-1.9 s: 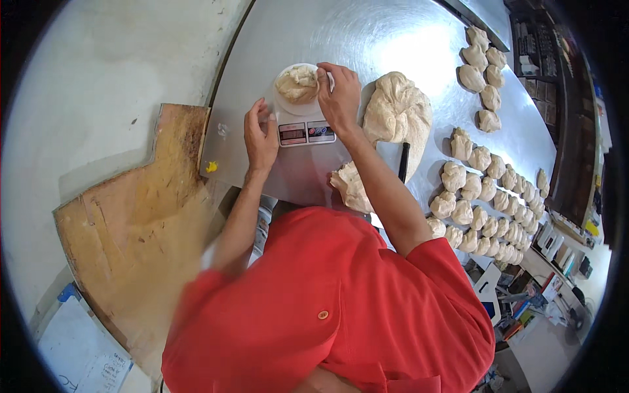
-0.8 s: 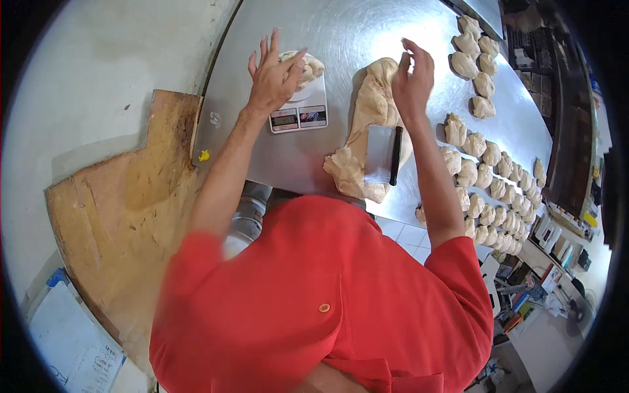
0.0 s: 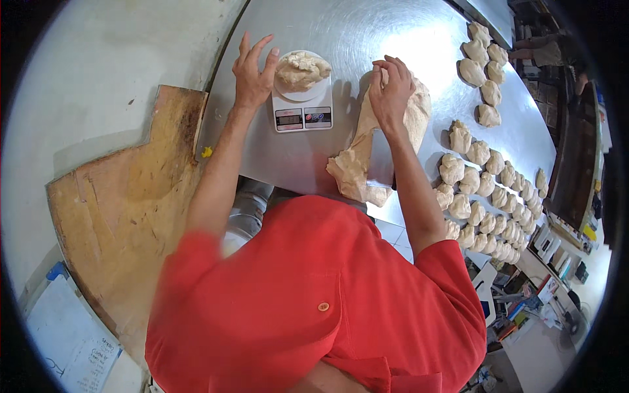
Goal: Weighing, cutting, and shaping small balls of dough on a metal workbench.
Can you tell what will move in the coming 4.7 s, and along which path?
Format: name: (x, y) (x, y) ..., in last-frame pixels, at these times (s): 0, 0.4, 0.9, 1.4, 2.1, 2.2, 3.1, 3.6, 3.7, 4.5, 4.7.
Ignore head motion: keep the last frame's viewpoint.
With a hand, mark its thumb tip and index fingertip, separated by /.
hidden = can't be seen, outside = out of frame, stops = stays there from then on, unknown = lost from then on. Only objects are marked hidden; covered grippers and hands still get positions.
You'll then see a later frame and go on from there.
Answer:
dough scraper with black handle: (381, 160) (381, 160) (381, 160) (381, 160) (381, 160) (381, 160) (385, 152) (446, 214) (436, 209) (395, 214) (364, 199)
large mass of dough: (395, 126) (395, 126) (395, 126) (395, 126) (395, 126) (395, 126) (380, 114) (375, 120) (378, 119) (386, 124) (385, 126)
small dough ball: (302, 71) (302, 71) (302, 71) (306, 47) (444, 73) (488, 90) (468, 99) stops
left hand: (278, 53)/(273, 39) (279, 57)/(276, 43) (276, 57)/(273, 39) (261, 51)/(266, 46) (391, 35)/(390, 24) (380, 31)/(377, 19) (342, 186)/(341, 144) (381, 183)/(362, 145) (379, 183)/(368, 145) (344, 174)/(331, 150) (337, 182)/(333, 157)
right hand: (375, 71)/(376, 66) (357, 71)/(358, 64) (290, 83)/(295, 50) (299, 44)/(290, 35) (434, 56)/(436, 51) (477, 76)/(490, 80) (374, 146)/(394, 147) (438, 195)/(443, 190) (427, 187)/(434, 181) (388, 193)/(399, 181) (357, 196)/(368, 188)

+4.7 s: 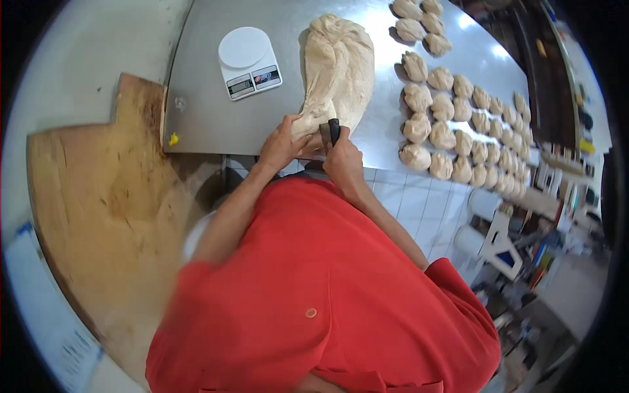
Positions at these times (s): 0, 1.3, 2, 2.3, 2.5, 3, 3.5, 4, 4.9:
dough scraper with black handle: (329, 136) (355, 112) (393, 88) (371, 101) (339, 117) (332, 115) (333, 94) (267, 108) (350, 95)
small dough ball: (306, 129) (250, 42) (243, 45) (243, 45) (243, 45) (246, 44) (236, 65) (268, 129) (245, 41)
left hand: (305, 141)/(296, 118) (251, 57)/(237, 28) (327, 121)/(303, 103) (313, 118)/(305, 110) (311, 116)/(310, 110) (260, 58)/(251, 39) (244, 72)/(243, 52) (269, 140)/(274, 125) (283, 126)/(294, 116)
right hand: (328, 147)/(338, 136) (355, 118)/(368, 107) (390, 94)/(397, 85) (372, 108)/(380, 95) (342, 125)/(353, 111) (340, 122)/(353, 111) (341, 102)/(353, 90) (283, 119)/(283, 108) (351, 106)/(363, 96)

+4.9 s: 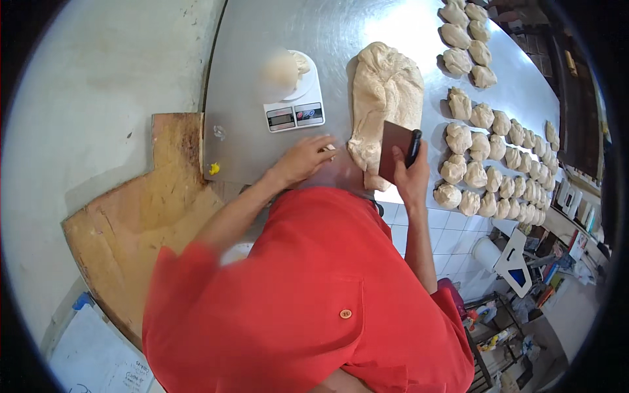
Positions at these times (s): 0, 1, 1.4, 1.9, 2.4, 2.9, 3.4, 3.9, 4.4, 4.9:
dough scraper with black handle: (398, 150) (350, 157) (354, 142) (359, 151) stops
left hand: (325, 159)/(337, 150) (327, 151)/(331, 139) (302, 75)/(303, 49) (306, 77)/(317, 54) (309, 76)/(319, 60) (251, 87)/(247, 74) (250, 93)/(244, 78) (257, 86)/(250, 67) (398, 128)/(408, 111) (340, 141)/(347, 132)
right hand: (395, 151)/(407, 139) (355, 164)/(361, 150) (365, 147)/(370, 132) (305, 76)/(312, 76) (396, 95)/(396, 87) (406, 92)/(404, 92) (329, 76)/(329, 68) (399, 97)/(405, 86) (410, 115)/(409, 114) (299, 56)/(294, 53)

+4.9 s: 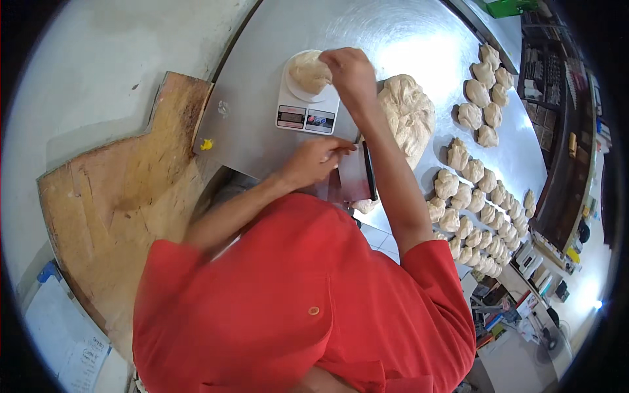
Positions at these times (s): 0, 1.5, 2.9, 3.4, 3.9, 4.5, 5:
dough scraper with black handle: (358, 172) (358, 172) (358, 172) (359, 161) (345, 155) (410, 212) (380, 199)
large mass of dough: (405, 123) (405, 123) (405, 123) (405, 123) (405, 123) (405, 123) (388, 133)
small dough ball: (310, 74) (327, 49) (472, 32) stops
small scrap of dough: (326, 162) (326, 162) (326, 162) (326, 162) (325, 160) (366, 159) hidden
left hand: (342, 156)/(351, 150) (275, 118)/(273, 101) (290, 57)/(283, 46) (327, 120)/(333, 106) (321, 158)/(328, 150) (349, 174)/(354, 167) (336, 204)/(346, 197)
right hand: (331, 62)/(327, 56) (325, 45)/(331, 39) (460, 23)/(475, 21) (359, 160)/(374, 157) (341, 170)/(361, 164) (401, 210)/(409, 211) (387, 201)/(396, 198)

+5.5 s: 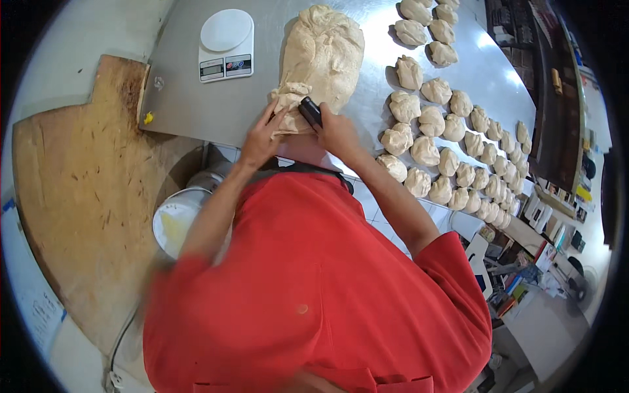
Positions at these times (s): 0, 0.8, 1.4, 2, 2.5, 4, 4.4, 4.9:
dough scraper with black handle: (310, 116) (272, 112) (339, 141) (355, 138) (362, 92) (272, 103) (291, 120) (241, 114)
small dough ball: (289, 122) (271, 132) (212, 34) (220, 27) stops
small scrap of dough: hidden hidden hidden hidden hidden (266, 114) (248, 103) (228, 120)
left hand: (281, 133)/(285, 107) (285, 137)/(265, 113) (224, 33)/(223, 24) (304, 101)/(294, 80) (247, 58)/(249, 54) (263, 122)/(261, 117) (251, 104)/(253, 96) (228, 128)/(230, 122)
right hand: (320, 128)/(326, 117) (285, 122)/(288, 111) (338, 146)/(348, 142) (352, 138)/(361, 137) (360, 97)/(371, 95) (279, 115)/(288, 107) (291, 134)/(303, 128) (258, 122)/(261, 112)

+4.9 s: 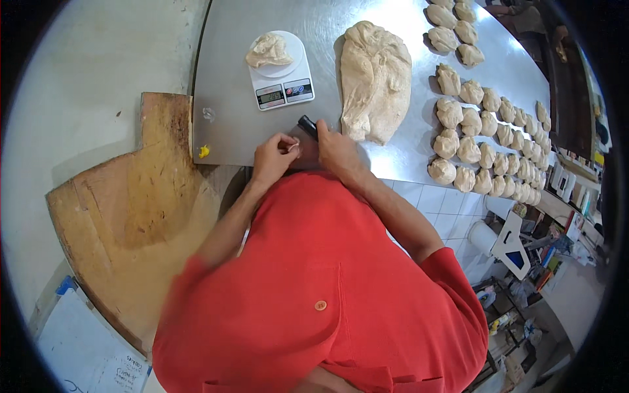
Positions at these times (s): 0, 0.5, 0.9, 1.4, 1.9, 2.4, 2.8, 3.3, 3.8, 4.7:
dough scraper with black handle: (306, 138) (356, 140) (386, 124) (374, 131) (377, 128) (390, 126) (366, 133) (331, 127) (357, 143) (379, 104)
small scrap of dough: (294, 145) (327, 141) (327, 141) (320, 124) hidden hidden hidden hidden hidden hidden
left hand: (292, 151)/(291, 145) (259, 46)/(250, 39) (321, 127)/(312, 113) (319, 128)/(320, 119) (276, 47)/(272, 33) (361, 136)/(349, 113) (330, 132)/(328, 124) (326, 130)/(322, 124) (268, 41)/(263, 34) (342, 144)/(348, 136)
right hand: (322, 143)/(324, 133) (362, 148)/(368, 135) (384, 128)/(392, 121) (375, 136)/(384, 130) (378, 132)/(387, 127) (389, 131)/(398, 126) (369, 141)/(375, 131) (343, 142)/(346, 134) (363, 152)/(367, 140) (392, 91)/(399, 78)

